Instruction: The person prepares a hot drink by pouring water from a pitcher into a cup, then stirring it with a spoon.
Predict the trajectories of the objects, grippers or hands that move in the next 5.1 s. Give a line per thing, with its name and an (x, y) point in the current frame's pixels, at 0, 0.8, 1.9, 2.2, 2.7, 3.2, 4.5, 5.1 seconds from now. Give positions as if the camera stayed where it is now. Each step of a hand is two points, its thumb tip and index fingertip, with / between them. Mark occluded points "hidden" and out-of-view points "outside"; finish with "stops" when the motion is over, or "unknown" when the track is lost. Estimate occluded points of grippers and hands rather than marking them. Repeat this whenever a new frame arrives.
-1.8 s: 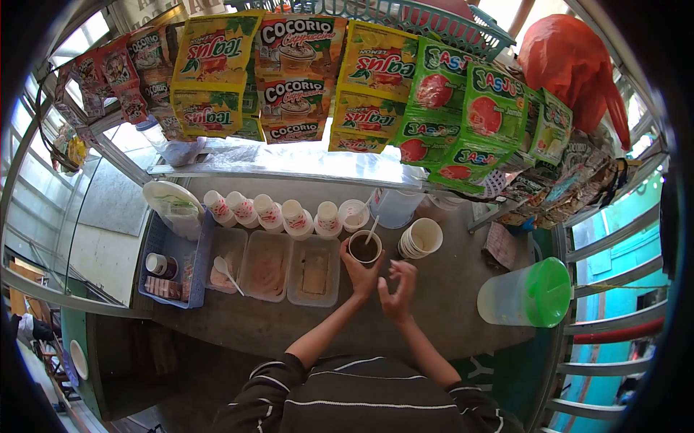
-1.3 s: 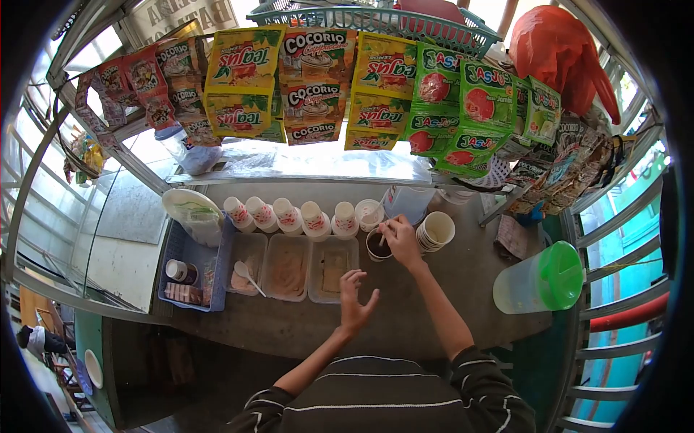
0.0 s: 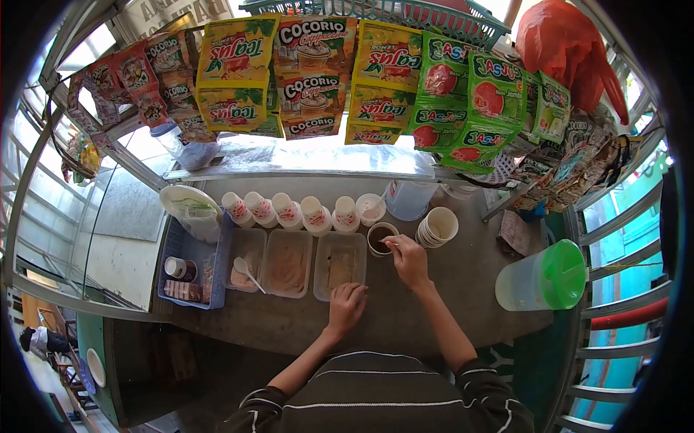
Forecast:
folded brownish cloth: (513, 233) (513, 233) (513, 233) (515, 231) (502, 225) (475, 244) stops
right hand: (388, 243)/(388, 242) (386, 241)/(386, 240) (450, 261)/(456, 249) (505, 238)/(513, 233) (496, 229)/(502, 229) (463, 265)/(471, 250) (311, 370)/(302, 331) (295, 339)/(287, 325)

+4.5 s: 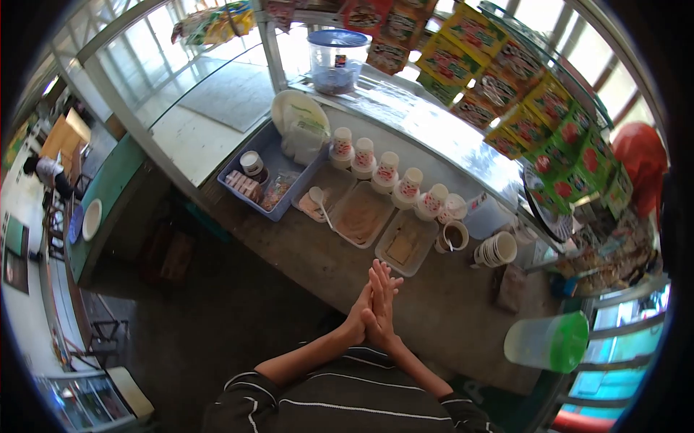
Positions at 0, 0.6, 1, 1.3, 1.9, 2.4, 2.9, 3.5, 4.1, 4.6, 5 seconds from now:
left hand: (374, 281)/(388, 265) (366, 254)/(380, 251) (369, 246)/(362, 234) (437, 289)/(430, 252) (446, 355)/(449, 339) (447, 340)/(462, 333) (449, 329)/(467, 323) (446, 334)/(465, 329) (444, 339)/(465, 334) (357, 226)/(362, 216) (328, 227)/(329, 218)
right hand: (365, 308)/(373, 268) (361, 273)/(359, 258) (359, 222)/(365, 236) (390, 197)/(384, 215) (436, 254)/(425, 265) (445, 243)/(452, 235) (454, 232)/(453, 234) (461, 238)/(458, 237) (456, 242)/(454, 241) (464, 238)/(461, 240) (467, 234)/(464, 236)

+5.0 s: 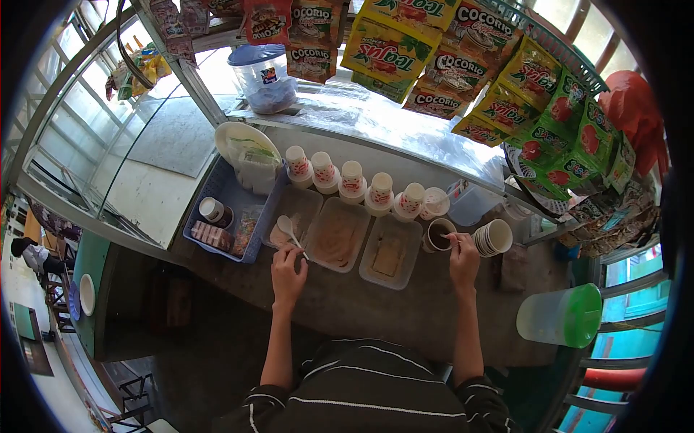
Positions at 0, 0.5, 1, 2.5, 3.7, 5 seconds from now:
left hand: (303, 261)/(301, 251) (305, 261)/(305, 251) (338, 273)/(327, 251) (366, 282)/(362, 269) (366, 177)/(359, 159) (367, 171)/(364, 156)

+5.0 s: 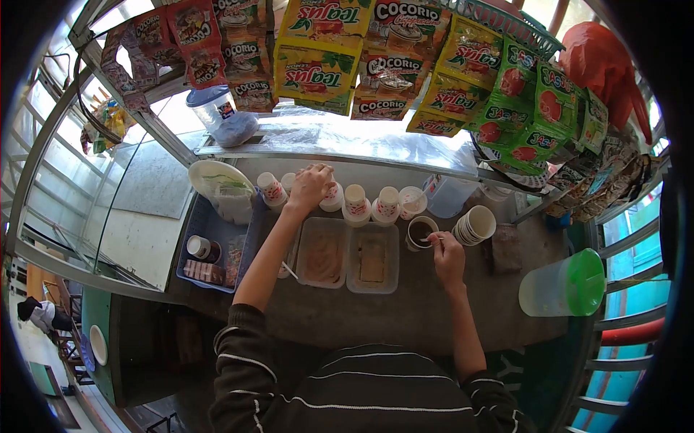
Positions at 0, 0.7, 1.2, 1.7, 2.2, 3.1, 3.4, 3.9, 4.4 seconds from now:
left hand: (337, 184)/(332, 170) (353, 200)/(353, 174) (395, 207)/(392, 182) (385, 205)/(382, 182) (388, 261)/(385, 247) (310, 271)/(309, 268) (272, 273)/(271, 280) (274, 272)/(274, 279) (275, 277)/(273, 287)

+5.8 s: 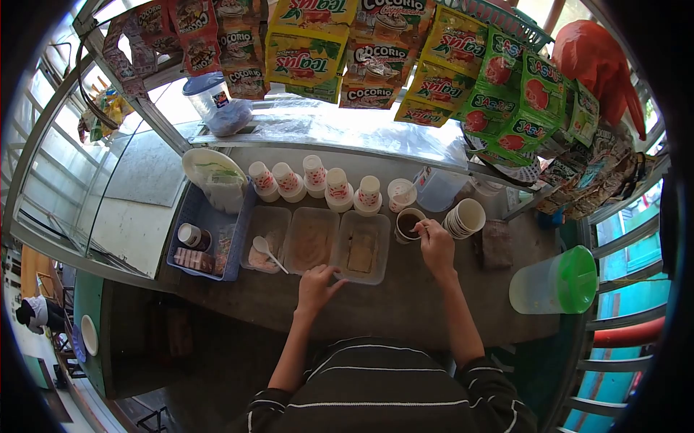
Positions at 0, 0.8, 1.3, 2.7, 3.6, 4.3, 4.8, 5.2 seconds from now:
left hand: (346, 282)/(336, 276) (346, 284)/(341, 276) (348, 285)/(343, 280) (339, 273)/(331, 273) (327, 265)/(320, 267) (334, 268)/(327, 270) (341, 272)/(333, 273) (344, 273)/(336, 274)

